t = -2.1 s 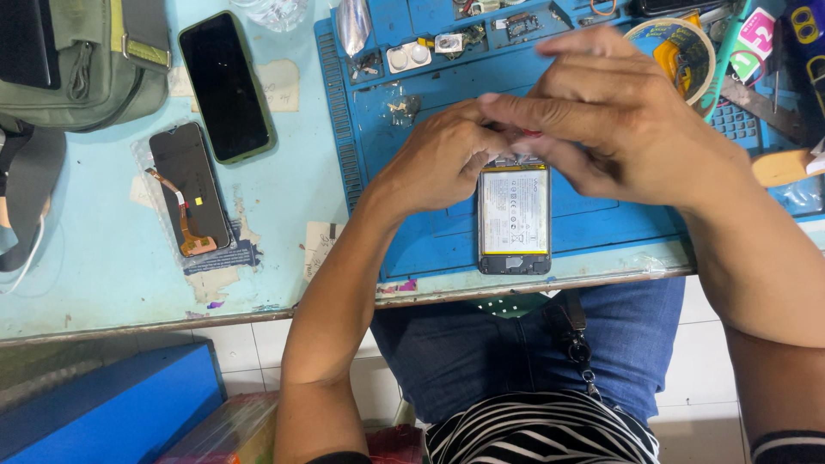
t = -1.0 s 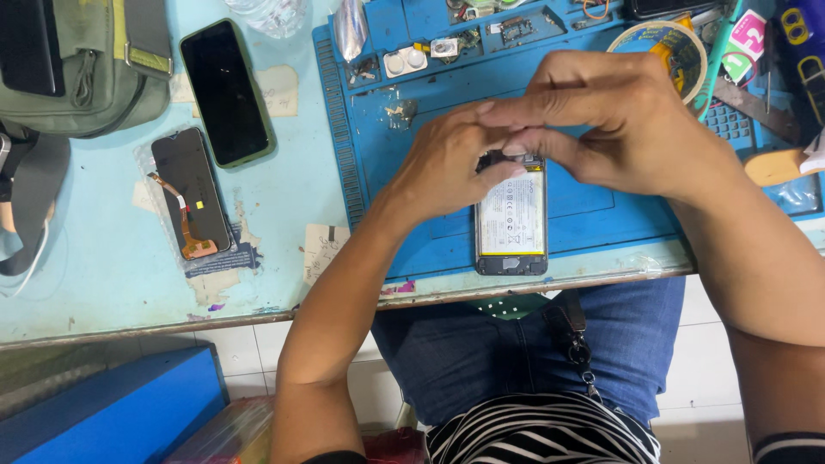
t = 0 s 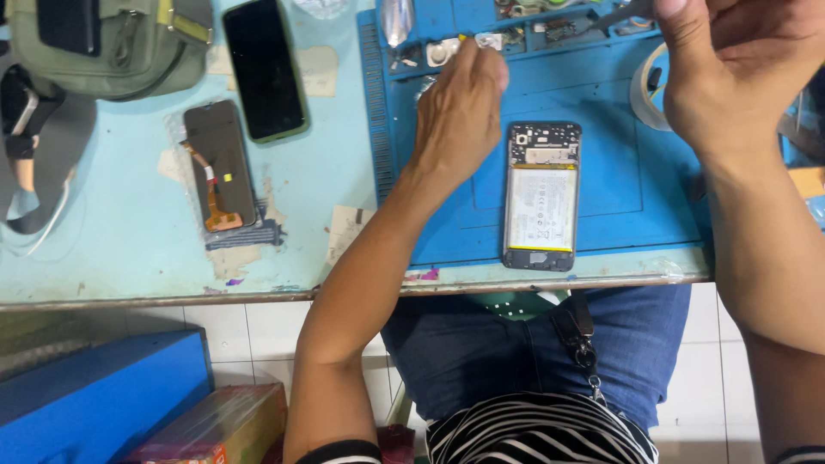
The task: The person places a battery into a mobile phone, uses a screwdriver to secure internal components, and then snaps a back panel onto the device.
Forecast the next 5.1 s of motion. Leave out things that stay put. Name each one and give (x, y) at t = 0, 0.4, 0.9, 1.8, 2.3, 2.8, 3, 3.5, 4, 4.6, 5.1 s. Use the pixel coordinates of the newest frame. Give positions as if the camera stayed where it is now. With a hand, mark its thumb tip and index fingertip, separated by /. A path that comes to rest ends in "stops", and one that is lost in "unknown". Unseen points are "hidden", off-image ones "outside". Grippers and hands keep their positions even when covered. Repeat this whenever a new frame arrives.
precision screwdriver with red cap: (629, 12) (422, 18) (428, 7) (647, 49) (649, 78) (625, 98) (628, 94) (629, 83) (609, 115) (580, 133) (579, 137)
left hand: (493, 96)/(499, 84) (488, 99)/(491, 74) (501, 79)/(494, 69) (564, 116)/(553, 105) (565, 118)/(543, 120) (553, 157)/(562, 145) (545, 145)/(569, 127) (549, 151)/(566, 137) (550, 158)/(566, 140) (548, 157)/(558, 140) (544, 155)/(553, 137)
right hand: outside outside outside (659, 35)/(690, 8) (653, 79)/(688, 52) (622, 93)/(648, 31) (627, 82)/(648, 33) (623, 77)/(643, 25) (596, 114)/(605, 69) (574, 137)/(573, 97) (570, 142)/(568, 100)

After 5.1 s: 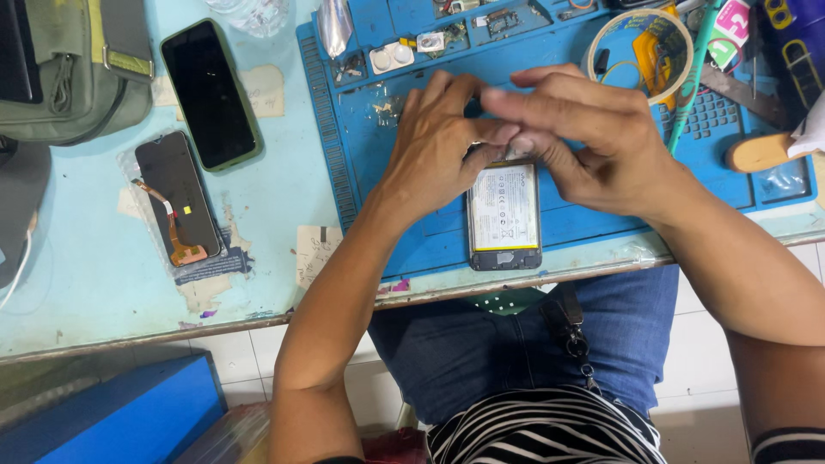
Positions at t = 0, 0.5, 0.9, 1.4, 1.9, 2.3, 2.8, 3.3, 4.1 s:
precision screwdriver with red cap: (517, 139) (515, 139) (516, 138) (515, 138) (523, 131) (543, 102) (605, 37) (566, 11) (518, 15)
left hand: (501, 152)/(507, 132) (505, 154)/(509, 131) (502, 156)/(504, 137) (501, 154)/(505, 135) (498, 156)/(506, 135) (487, 150)/(514, 134) (400, 90)/(402, 87) (357, 74)/(362, 64) (418, 71)/(410, 55)
right hand: (511, 144)/(498, 104) (512, 142)/(497, 103) (514, 145)/(499, 104) (515, 155)/(500, 113) (513, 140)/(504, 95) (546, 97)/(558, 41) (629, 29)/outside (598, 2)/outside outside

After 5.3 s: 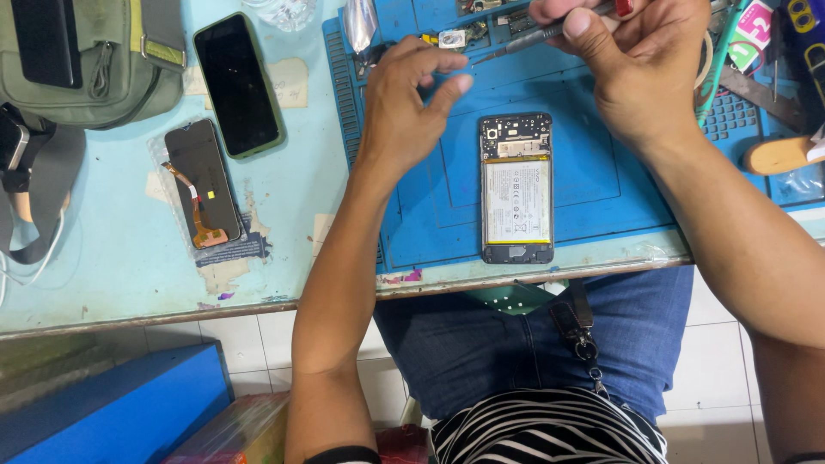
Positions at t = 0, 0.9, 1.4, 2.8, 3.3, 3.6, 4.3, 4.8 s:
precision screwdriver with red cap: (541, 35) (554, 104) (531, 130) (531, 131) (536, 132) (607, 63) (541, 114) (529, 130)
left hand: (463, 80)/(458, 61) (519, 151)/(516, 143) (515, 151)/(522, 141) (519, 146)/(516, 136) (515, 152)/(517, 139) (515, 149)/(524, 126) (509, 153)/(515, 125) (513, 154)/(512, 130)
right hand: (563, 15)/(564, 10) (544, 96)/(557, 47) (519, 134)/(517, 94) (524, 147)/(508, 106) (541, 125)/(539, 84) (628, 35)/(635, 29) (527, 112)/(536, 63) (521, 142)/(521, 101)

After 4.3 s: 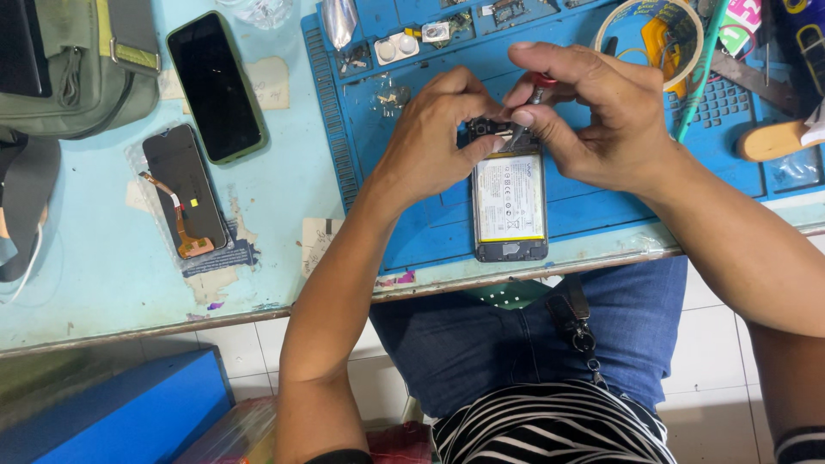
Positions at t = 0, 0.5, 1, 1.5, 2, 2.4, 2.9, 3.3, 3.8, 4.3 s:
precision screwdriver with red cap: (530, 107) (517, 125) (520, 120) (517, 114) (555, 65) (549, 70) (547, 77) (551, 72) (551, 79) hidden
left hand: (498, 147)/(504, 117) (503, 148)/(501, 122) (500, 148)/(501, 117) (501, 150)/(501, 119) (501, 148)/(502, 121) (502, 149)/(504, 121) (498, 148)/(502, 122) (497, 148)/(504, 124) (497, 149)/(502, 122) (458, 80)/(453, 70)
right hand: (515, 105)/(523, 53) (510, 137)/(508, 94) (521, 129)/(510, 85) (516, 133)/(504, 77) (553, 80)/(559, 19) (551, 77)/(553, 22) (546, 84)/(542, 24) (532, 85)/(547, 19) (533, 84)/(542, 27) outside

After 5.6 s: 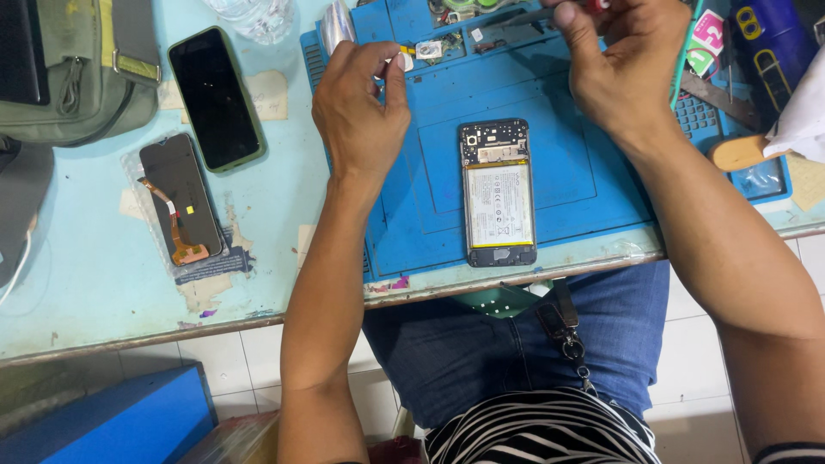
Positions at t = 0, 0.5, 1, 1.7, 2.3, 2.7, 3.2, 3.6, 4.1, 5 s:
precision screwdriver with red cap: (541, 14) (505, 33) (477, 11) (478, 9) (484, 15) (483, 17) (488, 19) (495, 48) (515, 126) (500, 139)
left hand: (398, 57)/(396, 47) (397, 63)/(397, 51) (414, 96)/(434, 59) (421, 74)/(421, 45) (434, 68)/(422, 65) (439, 70)/(428, 57) (439, 72)/(428, 67) (456, 90)/(447, 84) (496, 165)/(498, 156) (493, 154)/(496, 134)
right hand: (567, 7)/(570, 13) (512, 18)/(509, 22) outside outside outside outside outside (509, 36)/(498, 10) (519, 117)/(500, 74) (501, 142)/(486, 109)

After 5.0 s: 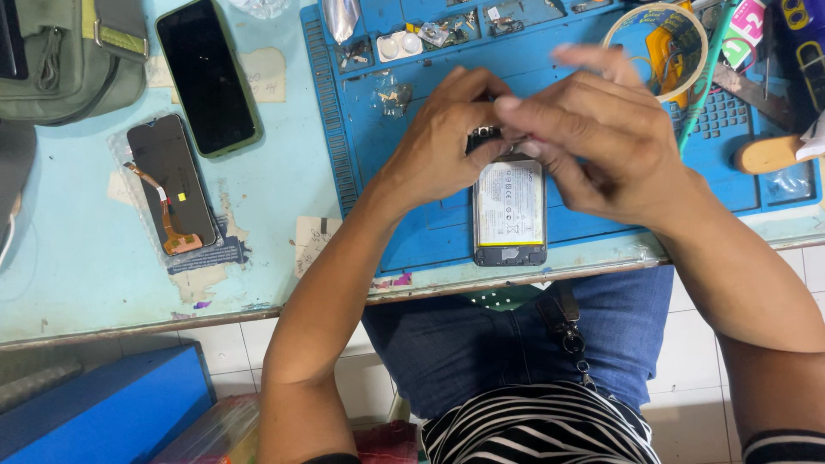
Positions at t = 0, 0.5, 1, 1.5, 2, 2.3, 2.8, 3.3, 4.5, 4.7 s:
precision screwdriver with red cap: (525, 142) (534, 132) (533, 138) (532, 145) (530, 136) (598, 67) (539, 118) (535, 124) (525, 141) (525, 141)
left hand: (509, 150)/(514, 129) (508, 149)/(507, 122) (514, 146)/(511, 115) stops
right hand: (524, 144)/(512, 109) (522, 138)/(522, 82) (528, 140)/(515, 99) (516, 148)/(503, 111) (531, 128)/(527, 75) (588, 58)/(623, 9) (530, 112)/(540, 66) (531, 116)/(529, 68) (527, 137)/(504, 106) (533, 134)/(510, 105)

